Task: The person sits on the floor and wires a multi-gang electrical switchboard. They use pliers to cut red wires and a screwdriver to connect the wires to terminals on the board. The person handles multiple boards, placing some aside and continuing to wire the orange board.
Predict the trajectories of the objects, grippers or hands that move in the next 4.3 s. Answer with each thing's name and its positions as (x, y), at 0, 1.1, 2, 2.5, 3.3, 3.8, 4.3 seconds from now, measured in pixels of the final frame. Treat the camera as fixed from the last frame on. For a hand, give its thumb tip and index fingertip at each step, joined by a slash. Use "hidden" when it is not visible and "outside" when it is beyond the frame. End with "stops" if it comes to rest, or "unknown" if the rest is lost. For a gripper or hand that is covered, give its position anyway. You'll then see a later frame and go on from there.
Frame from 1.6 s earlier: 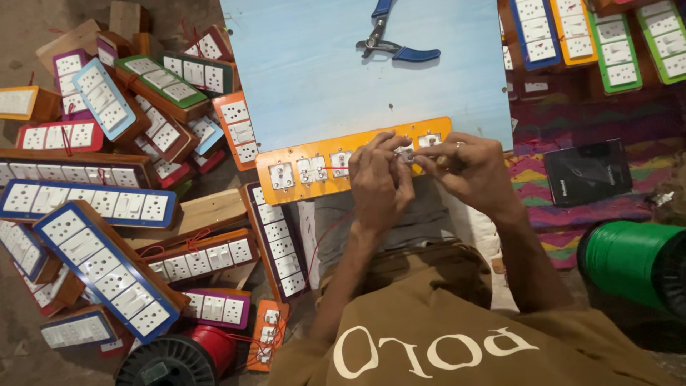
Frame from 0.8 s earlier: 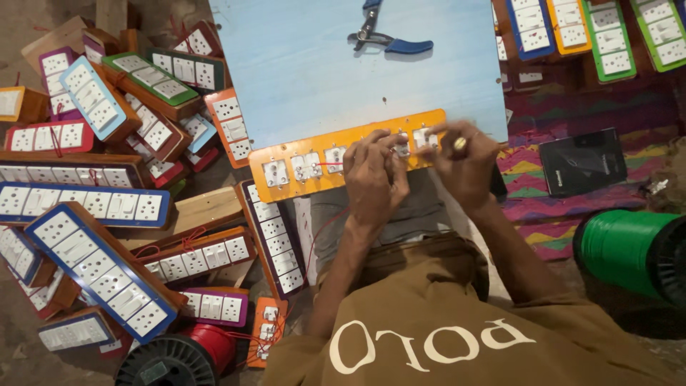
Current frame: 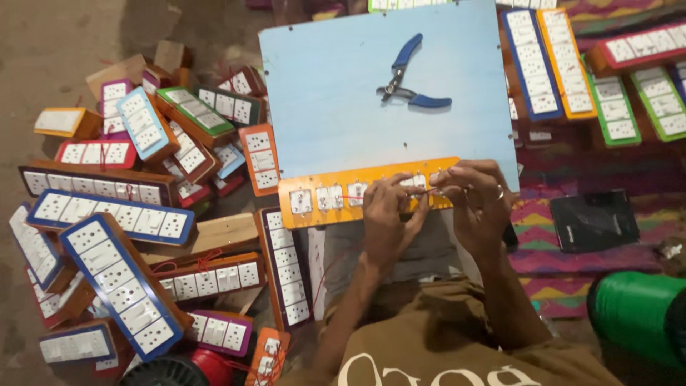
yellow-handled screwdriver: (442, 190) (442, 189) (440, 190) (434, 191) (420, 192) stops
red wire: (356, 198) (349, 195) (348, 195) (389, 190) (363, 192) stops
left hand: (425, 194)/(408, 196) (423, 195)/(414, 192) (419, 194)/(414, 195) (410, 201)/(387, 200) (396, 209)/(391, 204) (398, 211)/(398, 190) (402, 199)/(397, 184)
right hand: (447, 182)/(455, 168) (448, 193)/(458, 177) (445, 196)/(445, 176) (438, 192)/(457, 172) (428, 191)/(417, 189) (428, 189)/(423, 188) (427, 185)/(426, 175)

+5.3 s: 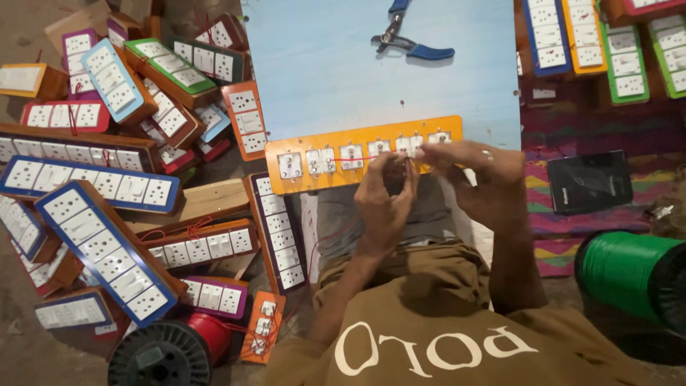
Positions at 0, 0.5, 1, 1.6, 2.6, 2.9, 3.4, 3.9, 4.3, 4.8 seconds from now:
blue-handled pliers: (402, 35) (402, 35) (436, 23) (382, 199) (422, 204) (436, 178) (444, 180) (445, 103) (402, 66) (402, 66)
yellow-handled screwdriver: (431, 159) (382, 108) (391, 123) (391, 123) (391, 123) (391, 123) (391, 123) (391, 123) (408, 125) (395, 150)
red wire: (358, 160) (356, 165) (353, 157) (362, 165) (365, 164) (356, 164) (361, 166) (385, 159) (382, 158) (375, 161)
left hand: (412, 164)/(394, 151) (413, 165)/(406, 149) (409, 174)/(405, 157) (371, 178)/(362, 170) (377, 177)/(366, 185) (393, 163)/(395, 159) (430, 185)/(404, 170) (400, 173)/(373, 164) (381, 171)/(364, 167) (384, 173)/(365, 161)
right hand: (435, 166)/(433, 145) (401, 93)/(404, 72) (433, 54)/(453, 2) (387, 209)/(374, 200) (404, 210)/(416, 186) (427, 193)/(445, 145) (440, 197)/(440, 149) (424, 126)/(455, 76) (410, 125)/(404, 121) (392, 157)/(387, 122)

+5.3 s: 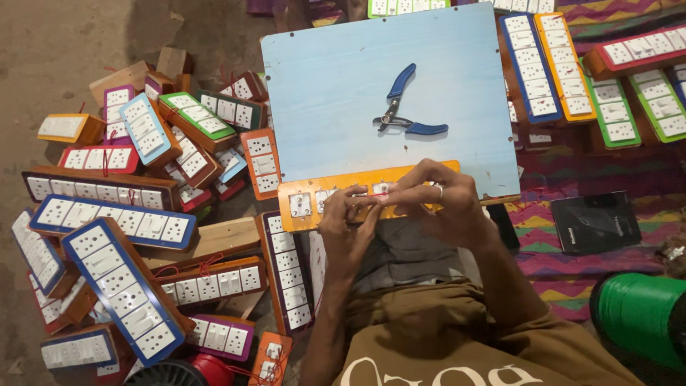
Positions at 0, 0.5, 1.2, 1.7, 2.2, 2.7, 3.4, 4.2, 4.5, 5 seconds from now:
yellow-handled screwdriver: (392, 196) (420, 186) (400, 205) (400, 204) (403, 192) (392, 199) (387, 207) (352, 205) (351, 209) (338, 218)
red wire: (377, 194) (384, 194) (383, 190) (382, 190) (380, 195) (374, 195) (376, 193) (346, 201) (344, 199) (327, 207)
left hand: (380, 205)/(366, 199) (380, 207)/(368, 197) (369, 204)/(368, 194) (371, 208)/(368, 192) (369, 208)/(367, 195) (378, 204)/(371, 195) (360, 208)/(368, 199) (348, 209)/(336, 206) (348, 210)/(336, 205) (318, 227)/(326, 221)
right hand: (395, 200)/(386, 193) (441, 178)/(432, 173) (395, 205)/(398, 199) (383, 203)/(385, 190) (410, 191)/(427, 171) (399, 197)/(389, 189) (384, 212)/(381, 195) (353, 198)/(352, 188) (339, 213)/(342, 195) (341, 221)/(323, 217)

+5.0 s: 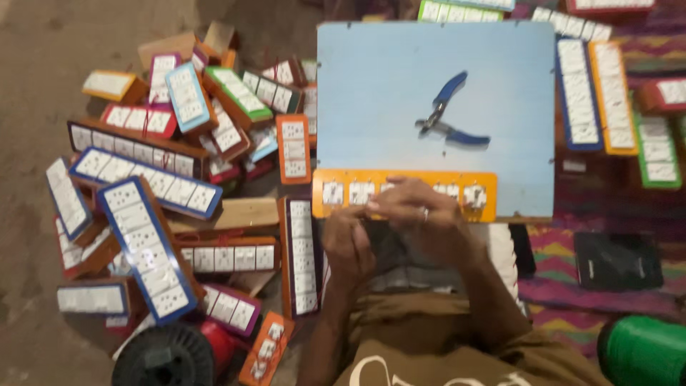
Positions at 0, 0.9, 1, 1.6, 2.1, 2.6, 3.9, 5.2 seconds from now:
blue-handled pliers: (446, 119) (446, 119) (446, 119) (446, 119) (446, 119) (446, 119) (588, 125) (442, 240)
yellow-handled screwdriver: (382, 211) (398, 213) (397, 212) (402, 204) (405, 207) (408, 218) (434, 165) (434, 165)
long orange switchboard plate: (404, 195) (412, 195) (412, 196) (412, 196) (415, 196) (413, 198) (422, 192) (422, 192)
red wire: (370, 199) (382, 196) (382, 197) (381, 198) (390, 195) (415, 197) (418, 186) (410, 199)
left hand: (358, 217)/(366, 213) (384, 213)/(386, 206) (382, 212)/(382, 203) (388, 208)/(390, 199) (386, 221)/(388, 194) (394, 221)/(394, 196) (391, 202)/(381, 191) (384, 217)/(372, 212)
right hand: (384, 215)/(370, 208) (405, 209)/(400, 216) (405, 207)/(400, 216) (401, 199)/(400, 199) (410, 214)/(393, 193) (404, 223)/(416, 207) (582, 143)/(553, 150) (425, 243)/(436, 223)

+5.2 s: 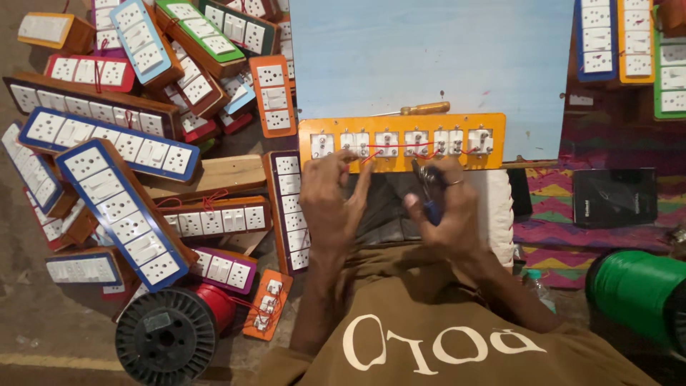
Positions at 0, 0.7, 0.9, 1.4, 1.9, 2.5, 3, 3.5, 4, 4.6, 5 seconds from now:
blue-handled pliers: (429, 191) (422, 164) (425, 164) (446, 42) stops
yellow-handled screwdriver: (416, 110) (416, 110) (416, 110) (403, 110) (498, 113) (419, 167) (411, 165) (406, 161) (461, 101) (411, 155) (407, 151)
long orange switchboard plate: (401, 144) (401, 144) (401, 144) (407, 142) (422, 134) (434, 132) (428, 130) (428, 137) (435, 136) (435, 141) (435, 146)
red wire: (394, 147) (381, 151) (387, 151) (410, 145) (422, 139) (428, 141) (420, 139) (432, 140) (409, 144) (386, 150) (381, 150)
left hand: (366, 169)/(352, 164) (390, 163)/(376, 147) (390, 151)/(381, 141) (409, 156)/(375, 152) (394, 143)/(376, 141) (384, 145)/(381, 134) (376, 144)/(377, 135) (379, 143)/(376, 137) (397, 153)/(377, 145) (395, 156)/(375, 146) (391, 159)/(370, 147)
right hand: (411, 195)/(423, 172) (425, 184)/(421, 132) (417, 180)/(431, 120) (421, 105)/(418, 86) (498, 105)/(494, 85) (398, 154)/(408, 154) (402, 156)/(402, 146) (408, 159)/(401, 148) (432, 124)/(441, 87) (405, 148)/(412, 137) (404, 162)/(396, 146)

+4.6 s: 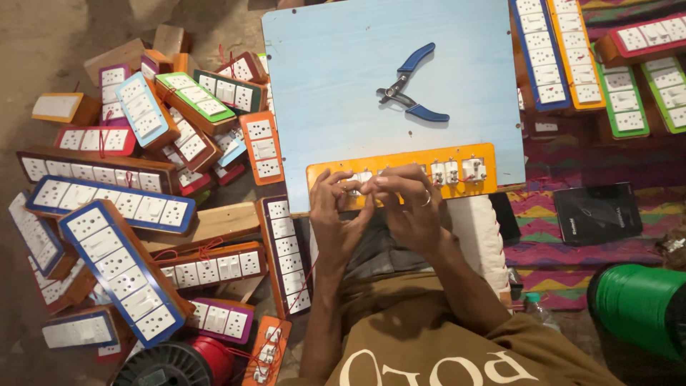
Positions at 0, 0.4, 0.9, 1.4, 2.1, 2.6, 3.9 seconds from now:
yellow-handled screwdriver: (379, 192) (376, 189) (378, 191) (383, 195) (383, 179) (363, 188) (368, 187)
left hand: (371, 192)/(352, 185) (369, 195)/(348, 187) (366, 200)/(347, 191) (368, 195)/(345, 199) (362, 189)/(335, 198) (357, 188)/(339, 195) (358, 190)/(347, 174)
right hand: (376, 186)/(379, 176) (377, 198)/(366, 185) (374, 206)/(369, 186) (375, 197)/(364, 184) (375, 180)/(386, 158) (356, 194)/(353, 181) (361, 193)/(365, 178)

